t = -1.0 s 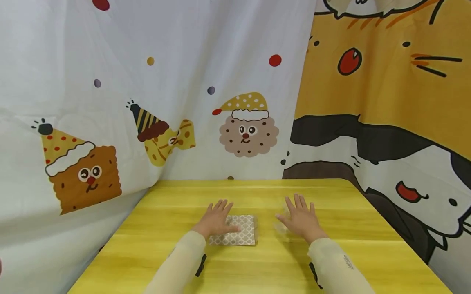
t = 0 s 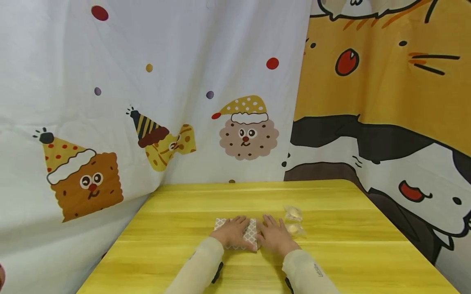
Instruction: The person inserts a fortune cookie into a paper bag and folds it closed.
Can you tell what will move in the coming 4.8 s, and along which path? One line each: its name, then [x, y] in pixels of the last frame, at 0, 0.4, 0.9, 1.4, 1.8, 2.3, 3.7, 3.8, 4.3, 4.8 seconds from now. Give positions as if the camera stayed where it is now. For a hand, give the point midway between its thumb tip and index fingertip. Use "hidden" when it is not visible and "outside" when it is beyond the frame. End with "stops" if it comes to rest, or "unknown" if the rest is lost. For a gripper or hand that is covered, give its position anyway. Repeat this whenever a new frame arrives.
right hand: [257, 231] [261, 236] [261, 235] [259, 235] [258, 235] [257, 236] [304, 226] [306, 228] [303, 231] [301, 236]

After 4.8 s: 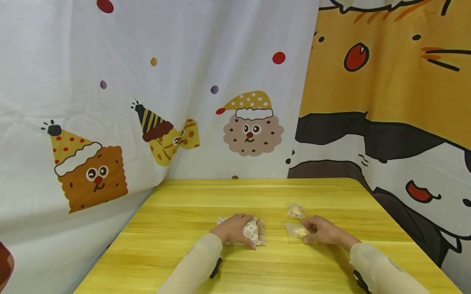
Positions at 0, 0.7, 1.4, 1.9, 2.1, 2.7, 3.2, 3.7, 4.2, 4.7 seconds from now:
wrapped fortune cookie: [300, 232] [282, 231] [272, 231] [271, 232] [269, 233] [265, 233] hidden hidden hidden hidden
right hand: [304, 234] [286, 234] [274, 232] [283, 225] [280, 228] [270, 231] [261, 233] [282, 217] [311, 204] [299, 210]

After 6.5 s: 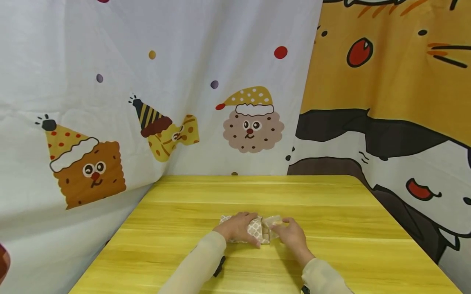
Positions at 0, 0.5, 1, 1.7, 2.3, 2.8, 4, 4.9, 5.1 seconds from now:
patterned paper bag: [245, 229] [245, 230] [245, 230] [245, 231] [244, 230] [247, 214] [261, 214] stops
right hand: [280, 225] [275, 225] [274, 225] [265, 230] [261, 228] [278, 208] [266, 211] [265, 203] [266, 198]

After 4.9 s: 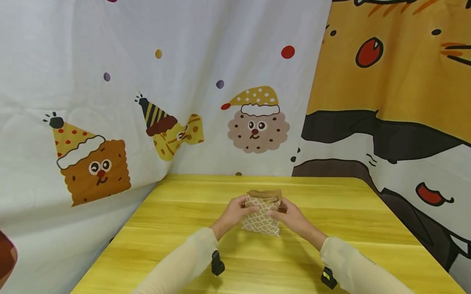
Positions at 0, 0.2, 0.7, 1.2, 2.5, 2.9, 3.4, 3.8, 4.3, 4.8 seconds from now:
right hand: [270, 205] [271, 200] [269, 199] [275, 200] [277, 199] [280, 198] [272, 207] [274, 212] [279, 212] [270, 204]

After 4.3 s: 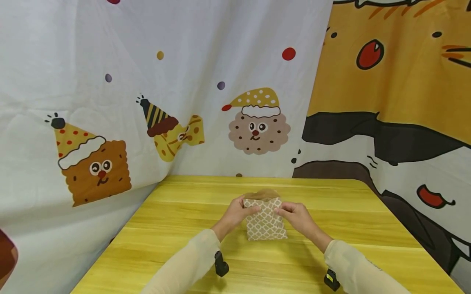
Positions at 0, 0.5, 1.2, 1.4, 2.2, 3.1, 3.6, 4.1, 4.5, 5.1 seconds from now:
patterned paper bag: [264, 216] [265, 218] [266, 220] [265, 222] [267, 223] [268, 234] [270, 220] stops
right hand: [279, 214] [271, 206] [272, 204] [271, 203] [277, 206] [278, 210] [273, 207] [274, 205] [274, 205] [266, 205]

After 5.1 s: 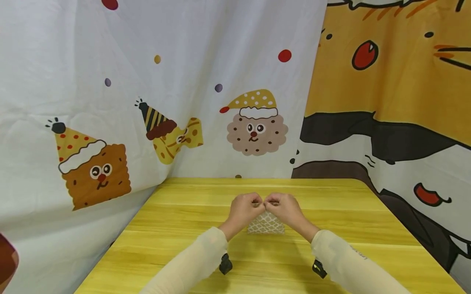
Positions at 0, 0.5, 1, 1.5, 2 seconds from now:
left hand: [264, 207] [253, 205] [264, 204] [263, 202] unknown
right hand: [265, 205] [266, 204] [271, 203] [284, 204] unknown

